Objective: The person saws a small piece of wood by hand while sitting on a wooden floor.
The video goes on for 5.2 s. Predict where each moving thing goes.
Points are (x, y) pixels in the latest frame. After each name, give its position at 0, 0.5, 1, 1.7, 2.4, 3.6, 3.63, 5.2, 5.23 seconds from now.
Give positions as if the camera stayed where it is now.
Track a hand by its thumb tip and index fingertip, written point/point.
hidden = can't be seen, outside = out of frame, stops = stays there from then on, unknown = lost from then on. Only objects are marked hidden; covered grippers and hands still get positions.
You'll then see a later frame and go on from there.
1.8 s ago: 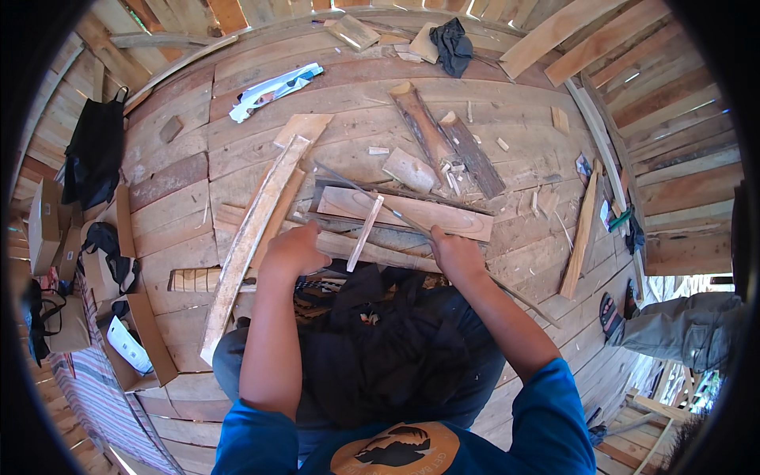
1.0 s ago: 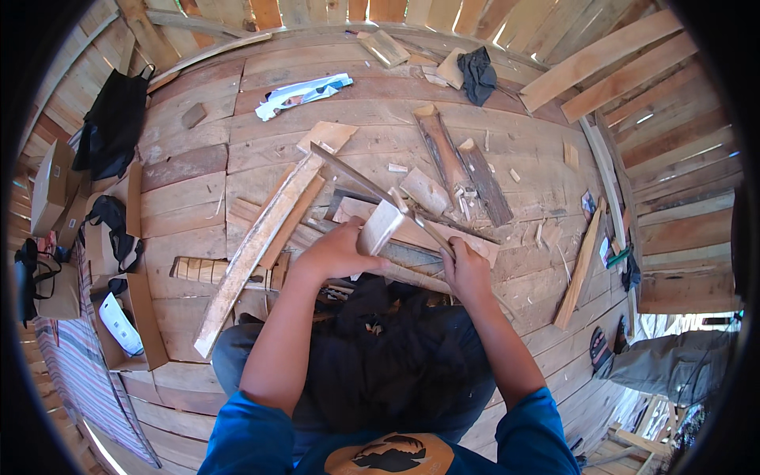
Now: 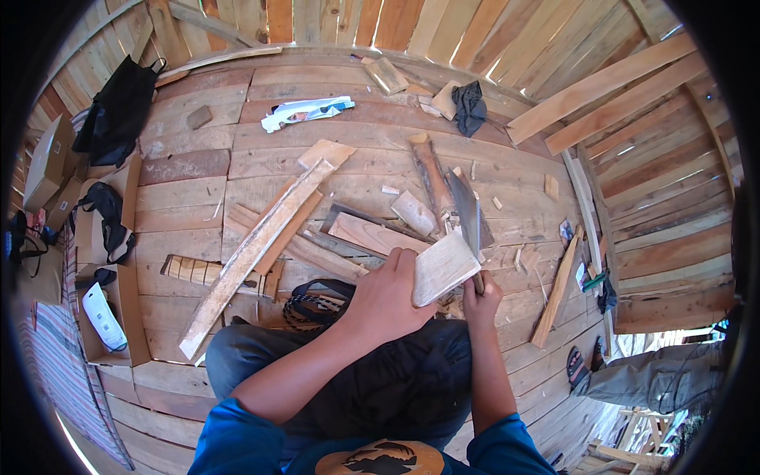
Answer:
hand saw with long wooden handle: (474, 237) (416, 293) (398, 315) (363, 343) (427, 283) (451, 293) (452, 295) (493, 298) (489, 302)
small pale flat wood piece: (444, 267) (398, 274) (394, 272) (376, 277) (416, 270) (390, 296) (387, 299) (378, 304) (378, 307)
left hand: (425, 302)/(412, 262) (405, 279)/(411, 244) (423, 286)/(430, 249) (419, 274)/(418, 227) (413, 290)/(420, 267) (400, 308)/(417, 306) (397, 310)/(417, 310) (385, 315)/(420, 312) (386, 319)/(422, 315)
right hand: (466, 273)/(471, 279) (453, 327)/(472, 310) (447, 377)/(463, 344) (429, 400)/(414, 368) (455, 352)/(471, 323) (472, 337)/(466, 337) (472, 341)/(465, 341) (504, 340)/(492, 359) (498, 341)/(487, 359)

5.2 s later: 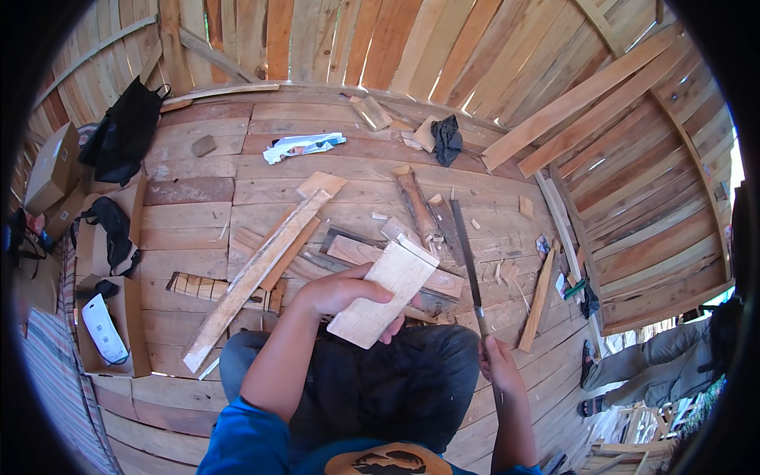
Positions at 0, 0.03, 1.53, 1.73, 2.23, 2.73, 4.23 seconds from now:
small pale flat wood piece: (384, 291) (384, 293) (403, 311) (405, 311) (406, 315) (412, 315) (388, 300)
left hand: (390, 298)/(416, 300) (391, 299)/(418, 301) (388, 326)/(430, 329) (384, 325)/(431, 332) (384, 330)/(434, 332) (399, 331)/(444, 336) (402, 301)/(392, 294)
right hand: (490, 334)/(481, 353) (484, 337)/(477, 355) (477, 333)/(463, 354) (478, 333)/(463, 354) (478, 333)/(462, 354) (478, 333)/(463, 355) (488, 335)/(473, 352)

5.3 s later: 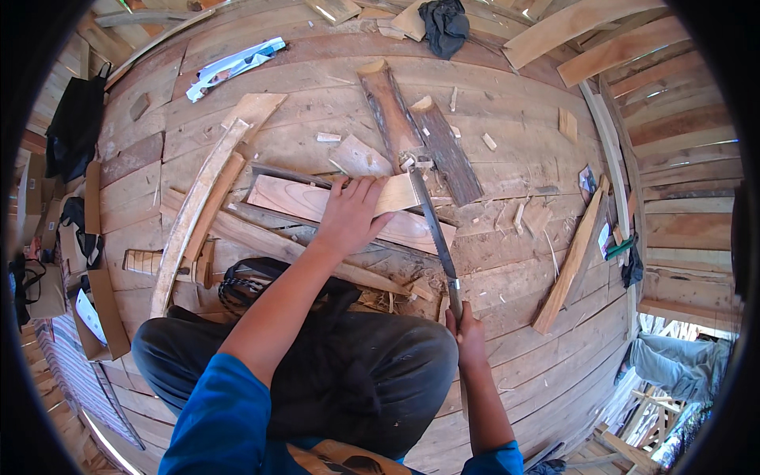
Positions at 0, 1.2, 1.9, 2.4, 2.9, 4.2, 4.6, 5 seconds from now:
hand saw with long wooden handle: (450, 273) (443, 246) (437, 236) (449, 265) (440, 246) (446, 239) (437, 210) (437, 220)
left hand: (391, 215)/(383, 178) (394, 213)/(374, 178) (391, 210)/(372, 176) (390, 207)/(370, 175) (391, 210)/(372, 178) (398, 207)/(378, 178) (400, 200)/(376, 174) (402, 212)/(383, 181)
right hand: (447, 313)/(455, 308) (448, 289)/(455, 286) (449, 283)/(456, 277) (456, 307)/(463, 301) (452, 289)/(461, 286) (455, 285)/(463, 281) (450, 259)/(456, 252) (449, 267)/(456, 261)

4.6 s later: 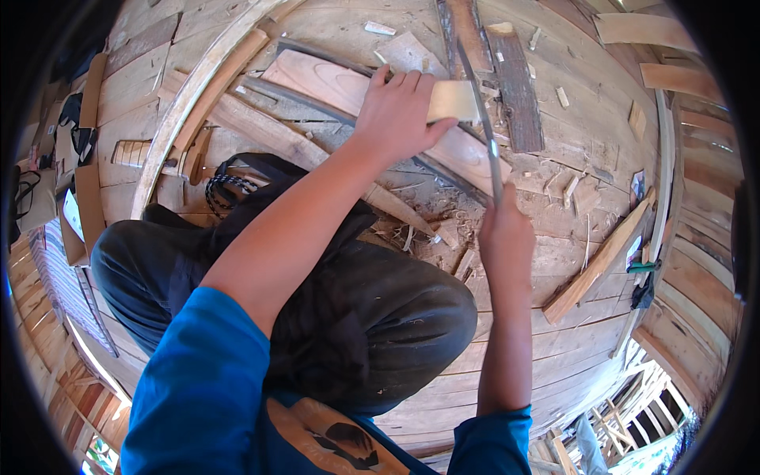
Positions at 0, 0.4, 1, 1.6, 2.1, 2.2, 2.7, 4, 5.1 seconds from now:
hand saw with long wooden handle: (492, 145) (489, 157) (491, 155) (503, 176) (494, 139) (496, 151) (523, 250) (448, 260) (412, 311)
small pale flat wood piece: (439, 101) (441, 115) (442, 111) (448, 110) (445, 110) (436, 91) (473, 117) (320, 99) (355, 182)
left hand: (451, 120)/(429, 82) (451, 134)/(437, 91) (453, 133)/(438, 90) (457, 131)/(437, 88) (453, 129)/(436, 86) (449, 115)/(427, 75) (471, 151)/(452, 85) (228, 169)/(218, 120) (264, 255)/(270, 171)
right hand: (492, 208)/(501, 202) (488, 217)/(497, 212) (488, 214)/(498, 212) (496, 233)/(505, 227) (492, 195)/(503, 189) (495, 211)/(505, 206) (496, 310)/(506, 304) (411, 332)/(424, 326) (400, 370)/(427, 342)

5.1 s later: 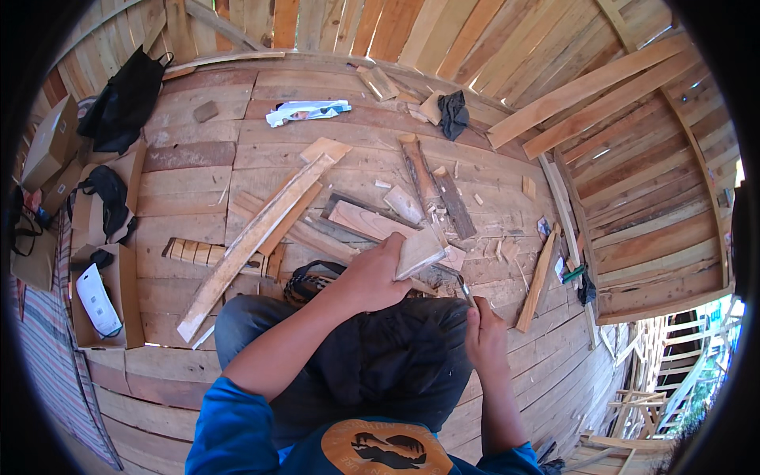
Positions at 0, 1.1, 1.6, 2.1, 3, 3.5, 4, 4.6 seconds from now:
hand saw with long wooden handle: (462, 285) (455, 243) (416, 243) (414, 246) (402, 245) (403, 245) (395, 240) (396, 245)
small pale flat wood piece: (417, 254) (427, 253) (383, 251) (383, 251) (374, 245) (374, 241) (366, 237) (366, 237)
left hand: (402, 278)/(401, 244) (392, 288)/(381, 250) (354, 312)/(346, 299) (363, 316)/(353, 298) (367, 265)/(360, 259) (367, 266)/(359, 255) (347, 271)/(330, 252) (339, 264)/(324, 248)
right hand: (469, 308)/(471, 301) (475, 284)/(477, 276) (433, 264)/(437, 259) (430, 265)/(433, 256) (419, 266)/(426, 263) (419, 265)/(426, 262) (415, 261)/(421, 256) (414, 264)/(419, 260)

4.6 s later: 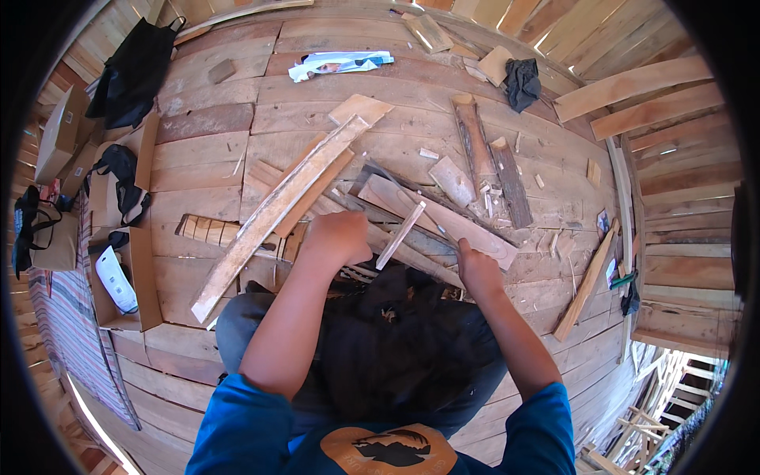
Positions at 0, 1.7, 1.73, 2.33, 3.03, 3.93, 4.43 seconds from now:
hand saw with long wooden handle: (439, 229) (448, 221) (446, 224) (439, 227) (451, 221) (468, 202) (466, 207)
small pale flat wood piece: (401, 235) (401, 235) (401, 235) (401, 235) (401, 235) (432, 231) (429, 231)
left hand: (366, 257)/(351, 233) (357, 243)/(345, 223) (358, 243)/(346, 223) (358, 242)/(348, 223) (358, 241)/(348, 221) (433, 269)/(406, 223) (424, 263)/(407, 221)
right hand: (457, 255)/(464, 250) (467, 249)/(471, 243) (466, 251)/(470, 245) (464, 256)/(464, 245) (469, 247)/(473, 237) stops

